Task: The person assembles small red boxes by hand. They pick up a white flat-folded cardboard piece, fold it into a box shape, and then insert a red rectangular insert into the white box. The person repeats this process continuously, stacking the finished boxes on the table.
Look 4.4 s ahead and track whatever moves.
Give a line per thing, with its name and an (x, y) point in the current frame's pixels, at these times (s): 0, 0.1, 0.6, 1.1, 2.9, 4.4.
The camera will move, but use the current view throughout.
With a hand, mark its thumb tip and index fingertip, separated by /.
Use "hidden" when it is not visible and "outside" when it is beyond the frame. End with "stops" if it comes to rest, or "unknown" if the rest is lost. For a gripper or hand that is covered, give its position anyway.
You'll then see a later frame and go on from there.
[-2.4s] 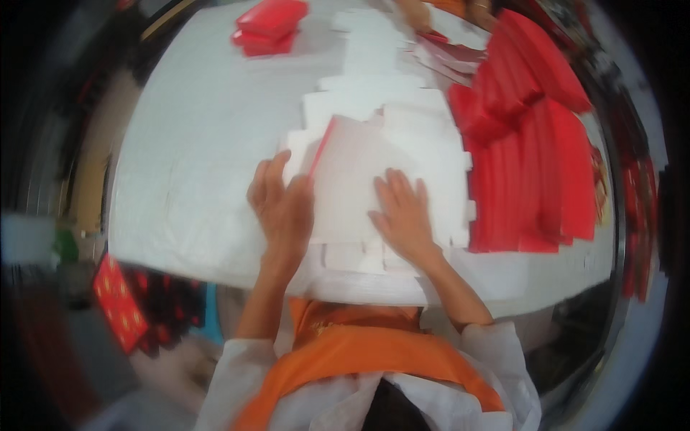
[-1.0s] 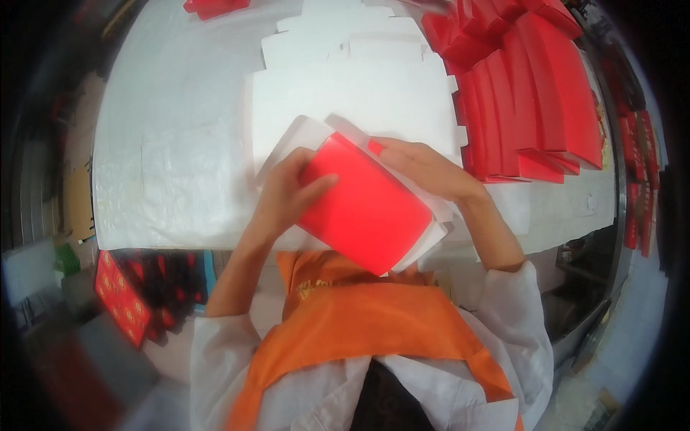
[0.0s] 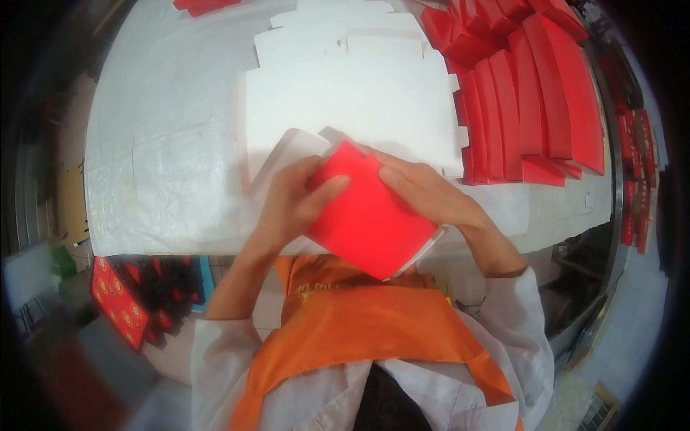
red cardboard box with white inside: (367, 210) (369, 210) (365, 220) (364, 214) (306, 92) (300, 101)
left hand: (342, 181)/(335, 183) (344, 181)/(337, 183) (343, 182)/(340, 178) (335, 165)/(337, 170) (340, 148)/(317, 118) (345, 158)/(334, 131)
right hand: (387, 168)/(364, 149) (390, 170)/(367, 149) (382, 192)/(362, 159) (393, 188)/(368, 164) (365, 147)/(370, 107) (372, 156)/(371, 119)

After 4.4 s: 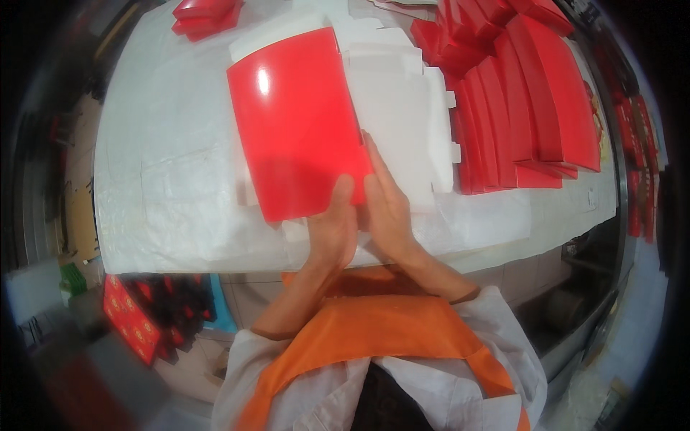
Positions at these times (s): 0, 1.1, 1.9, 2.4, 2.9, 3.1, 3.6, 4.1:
red cardboard box with white inside: (299, 127) (297, 130) (362, 233) (368, 242) (367, 243) (368, 244) (367, 244) (365, 249)
left hand: (344, 179)/(333, 154) (340, 179)/(328, 153) (304, 212)/(293, 186) (316, 209)/(318, 207) (333, 201)/(324, 189) (334, 199)/(332, 192) (327, 205)/(335, 197) (324, 214)/(321, 214)
right hand: (369, 176)/(367, 139) (365, 190)/(363, 149) (394, 225)/(416, 167) (408, 196)/(403, 197) (405, 188)/(408, 176) (407, 186)/(402, 180) (409, 182)/(399, 182) (412, 195)/(397, 205)

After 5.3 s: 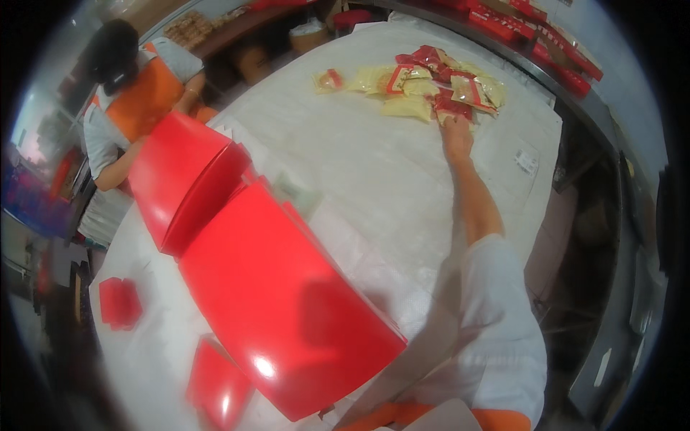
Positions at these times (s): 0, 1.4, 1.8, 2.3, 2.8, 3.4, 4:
red cardboard box with white inside: hidden (257, 412) (269, 420) stops
yellow and red food packet: (453, 109) (256, 364) hidden hidden hidden hidden hidden
right hand: (445, 128)/(447, 121) (236, 353)/(242, 348) (257, 386)/(254, 371) (258, 390)/(258, 377) stops

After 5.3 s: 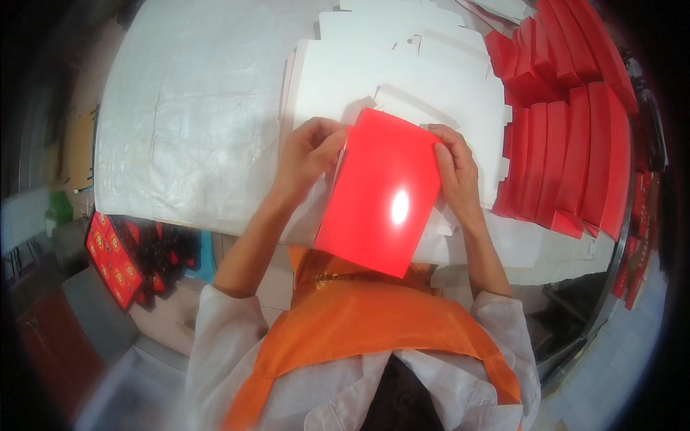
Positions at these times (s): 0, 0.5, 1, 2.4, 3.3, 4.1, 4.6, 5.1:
red cardboard box with white inside: (382, 191) (385, 199) (384, 203) (389, 246) (391, 248) (387, 244) (646, 197) (625, 168)
left hand: (345, 133)/(344, 136) (351, 133)/(350, 138) (353, 143)/(355, 144) (355, 244)/(338, 202) (368, 204)/(365, 191) (356, 267)/(336, 221) (621, 241)/(634, 156) (437, 132)/(442, 79)
right hand: (438, 146)/(433, 135) (387, 127)/(372, 99) (378, 132)/(358, 106) (449, 223)/(437, 200) (444, 211)/(445, 201) (428, 252)/(448, 213) unknown

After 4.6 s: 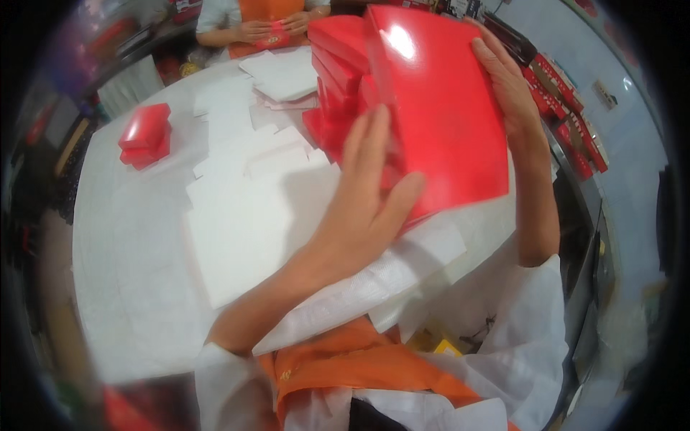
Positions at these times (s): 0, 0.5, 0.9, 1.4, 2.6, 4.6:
red cardboard box with white inside: (286, 221) (286, 221) (286, 221) (270, 238) (236, 254) (301, 302)
left hand: (412, 179)/(375, 115) (273, 232)/(250, 200) (217, 271)/(194, 260) (214, 270)/(190, 257) (159, 312)/(156, 300) (265, 288)/(260, 287)
right hand: (480, 40)/(467, 25) (522, 165)/(512, 119) (294, 252)/(285, 225) (294, 254)/(285, 226) (311, 207)/(304, 194) (286, 265)/(273, 267)

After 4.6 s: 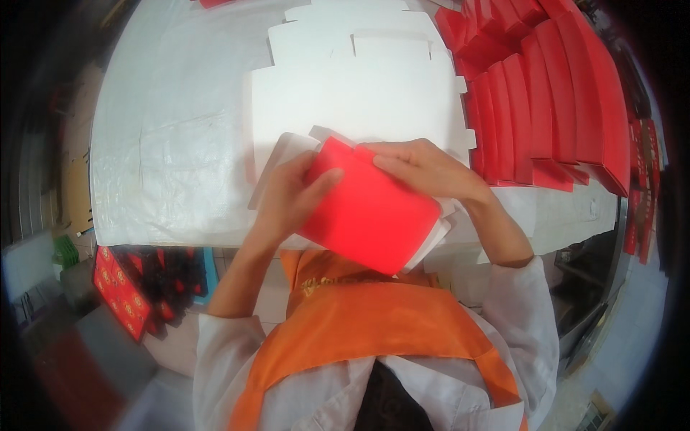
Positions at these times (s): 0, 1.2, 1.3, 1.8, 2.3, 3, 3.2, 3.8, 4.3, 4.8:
red cardboard box with white inside: (364, 205) (371, 204) (369, 205) (326, 156) (335, 61) (312, 87) (309, 91) (315, 90) (311, 97) (319, 90)
left hand: (337, 175)/(328, 170) (342, 162)/(341, 160) (342, 163)/(341, 162) (300, 89)/(296, 92) (363, 169)/(346, 141) (360, 147)/(341, 121) (365, 151)/(354, 127) (359, 147)/(350, 125) (362, 155)/(365, 143) (359, 149)/(350, 121)
right hand: (383, 158)/(358, 153) (394, 170)/(368, 153) (393, 171)/(367, 156) (410, 202)/(395, 144) (384, 120)/(403, 84) (381, 135)/(373, 106) (385, 132)/(374, 106) (386, 139)/(376, 110) (381, 149)/(381, 114) (379, 166)/(377, 122)

